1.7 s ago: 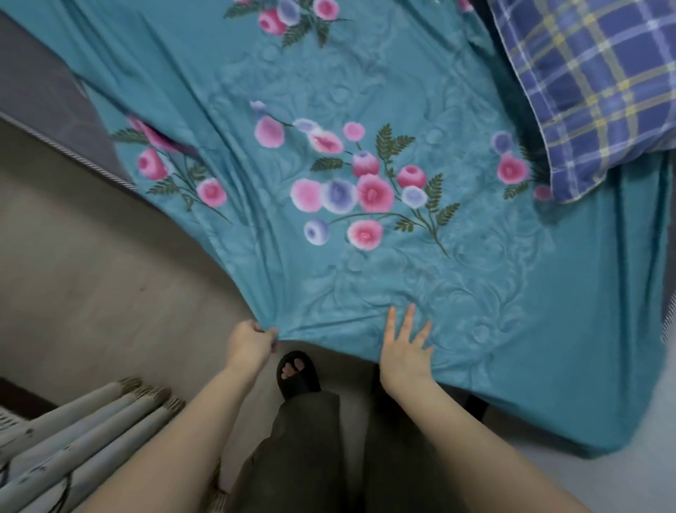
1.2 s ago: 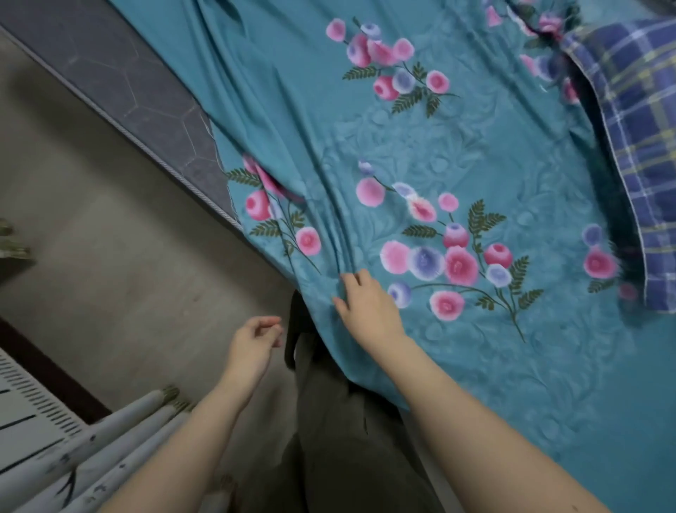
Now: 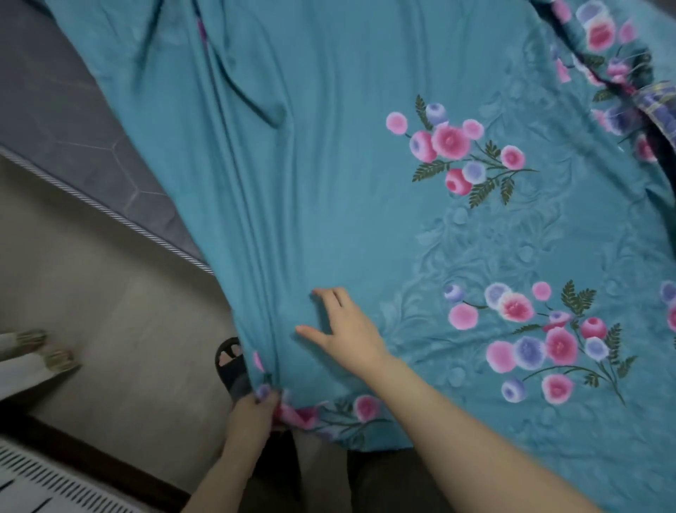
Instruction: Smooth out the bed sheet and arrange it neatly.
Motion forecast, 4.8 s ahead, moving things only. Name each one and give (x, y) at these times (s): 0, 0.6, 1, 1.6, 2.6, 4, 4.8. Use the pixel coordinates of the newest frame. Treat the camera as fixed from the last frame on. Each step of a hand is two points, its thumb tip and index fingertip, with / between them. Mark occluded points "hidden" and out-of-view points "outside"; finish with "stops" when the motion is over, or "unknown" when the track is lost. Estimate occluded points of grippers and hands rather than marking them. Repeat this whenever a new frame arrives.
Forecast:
teal floral bed sheet: (412, 212) (329, 125) (317, 52) outside outside outside outside
left hand: (279, 391)/(278, 402) (128, 304)/(142, 300) (109, 201)/(121, 201) (100, 53)/(117, 55) outside outside outside
right hand: (297, 326)/(314, 293) (222, 263)/(223, 222) (186, 211)/(220, 188) (138, 105)/(158, 89) outside outside outside

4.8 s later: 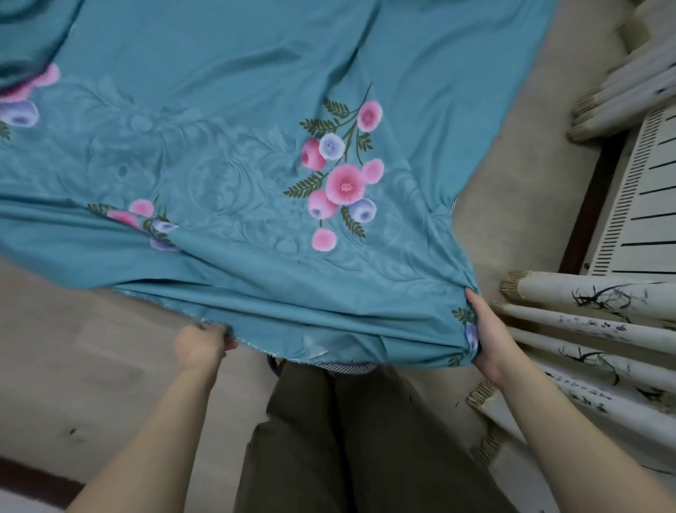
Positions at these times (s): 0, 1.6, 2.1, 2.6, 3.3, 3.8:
teal floral bed sheet: (264, 148) hidden hidden hidden (259, 162) (250, 175)

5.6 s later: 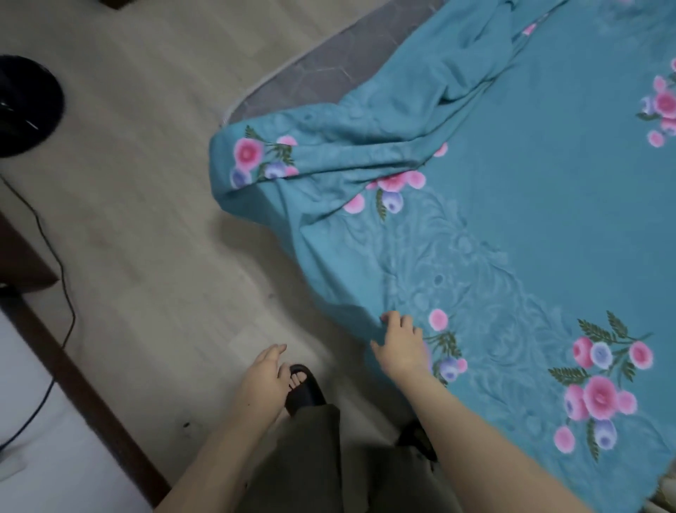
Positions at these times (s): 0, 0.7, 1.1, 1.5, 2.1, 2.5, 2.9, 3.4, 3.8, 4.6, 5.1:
teal floral bed sheet: (507, 212) (484, 174) (499, 140) (504, 151) (503, 156) (502, 205) (500, 184) (488, 160) (464, 107) outside outside
left hand: (281, 363)/(282, 344) (218, 240)/(223, 235) (234, 144)/(234, 132) (269, 149)/(257, 140) (280, 208)/(305, 221) (309, 181)/(313, 181) (339, 178)/(336, 202) (329, 97)/(331, 106) (251, 45)/(261, 74) outside outside
right hand: (371, 340)/(383, 319) (313, 193)/(336, 183) (322, 194)/(321, 202) (320, 133)/(317, 148) (344, 185)/(343, 191) (413, 267)/(426, 276) (337, 191)/(341, 200) (307, 161)/(331, 179) (261, 151)/(257, 146) (185, 110)/(229, 117) (291, 106)/(279, 91)

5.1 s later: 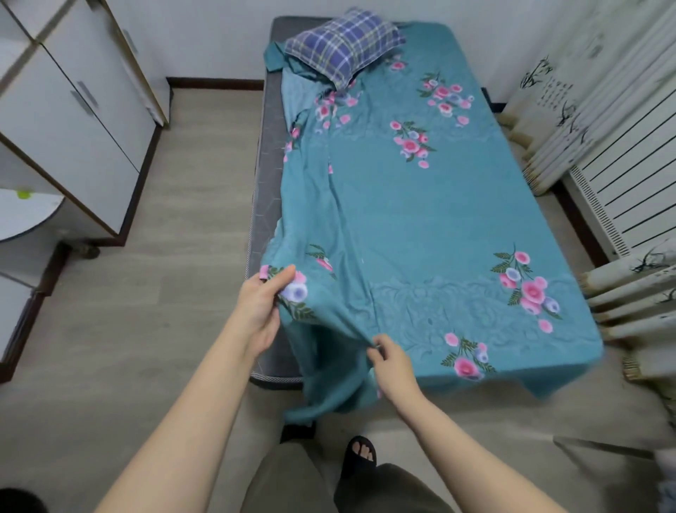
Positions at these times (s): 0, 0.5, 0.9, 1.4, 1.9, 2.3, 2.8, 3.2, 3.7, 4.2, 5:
teal floral bed sheet: (412, 206) (425, 199) (439, 195) (437, 198) (417, 215) (401, 252) (397, 244) (412, 208) (428, 186) (445, 218) (475, 223)
left hand: (295, 269)/(303, 273) (357, 273)/(356, 279) (391, 241)/(390, 232) (375, 255)/(386, 258) (311, 341)/(314, 343) (314, 362)/(318, 364) (339, 367)/(322, 328) (343, 274)/(347, 282) (358, 184)/(376, 185) (317, 427)/(335, 414) (450, 350)/(473, 314)
right hand: (368, 352)/(367, 354) (438, 255)/(435, 257) (342, 364)/(355, 328) (357, 296)/(360, 289) (386, 358)/(388, 348) (353, 358)/(356, 349) (336, 333)/(331, 330) (349, 344)/(370, 316) (451, 321)/(441, 305) (539, 429)/(506, 399) (618, 452)/(587, 406)

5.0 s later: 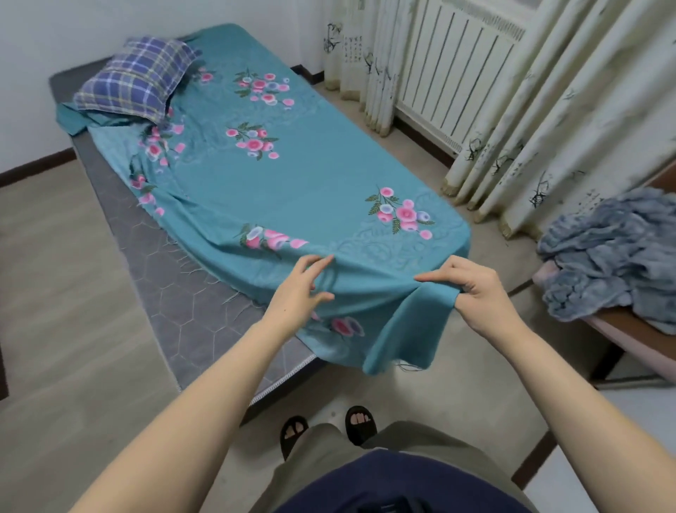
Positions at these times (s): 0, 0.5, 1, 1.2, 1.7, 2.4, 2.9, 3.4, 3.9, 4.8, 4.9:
teal floral bed sheet: (290, 190) (301, 182) (292, 189) (291, 189) (290, 188) (285, 183) (277, 186) stops
left hand: (331, 296)/(333, 259) (326, 244)/(318, 246) (329, 287)/(316, 290) (342, 318)/(356, 311) (351, 303)/(361, 298) (328, 245)/(327, 249) (299, 242)/(301, 251) (304, 260)/(291, 272) (285, 262)/(287, 273) (303, 294)/(311, 292) (301, 301)/(310, 299)
right hand: (452, 296)/(417, 278) (481, 285)/(466, 267) (438, 311)/(419, 307) (436, 313)/(422, 310) (446, 293)/(434, 304) (431, 303)/(413, 281) (401, 277)/(388, 269) (404, 270)/(388, 265) (379, 260)/(368, 259) (357, 257)/(344, 265) (359, 256)/(336, 269)

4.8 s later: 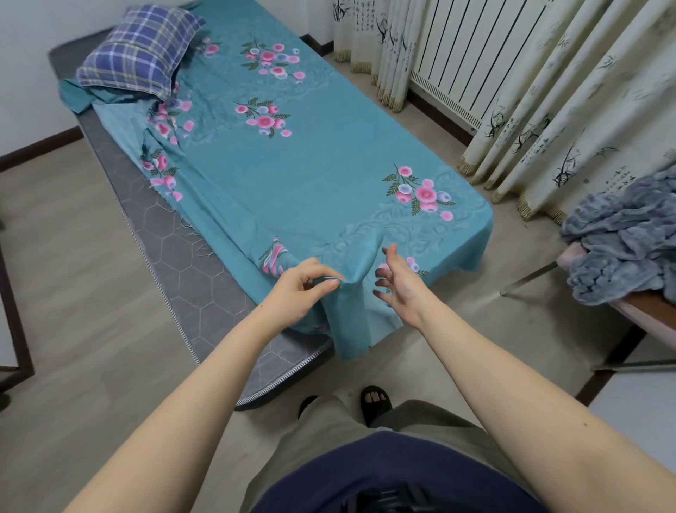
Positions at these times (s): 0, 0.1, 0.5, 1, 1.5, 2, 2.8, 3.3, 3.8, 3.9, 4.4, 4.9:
teal floral bed sheet: (301, 164) (301, 164) (299, 167) (301, 168) (310, 169) (305, 170) (288, 238) (269, 248) (240, 268) (240, 266) (225, 251) (248, 213)
left hand: (337, 281)/(346, 279) (335, 288)/(345, 286) (328, 289)/(336, 290) (305, 311)/(311, 307) (330, 223)/(316, 234) (261, 260)/(259, 284) (168, 451)/(170, 448) (170, 468)/(173, 465) (175, 472)/(176, 458) (176, 456)/(173, 443) (151, 382)/(156, 372) (141, 325)/(149, 323)
right hand: (390, 242)/(373, 249) (392, 241)/(365, 254) (370, 244)/(347, 266) (404, 316)/(405, 283) (433, 223)/(438, 226) (354, 323)/(351, 318) outside (239, 343)/(242, 345) (214, 332)/(202, 324) (218, 334)/(209, 328) (172, 359)/(169, 356) (202, 296)/(203, 290)

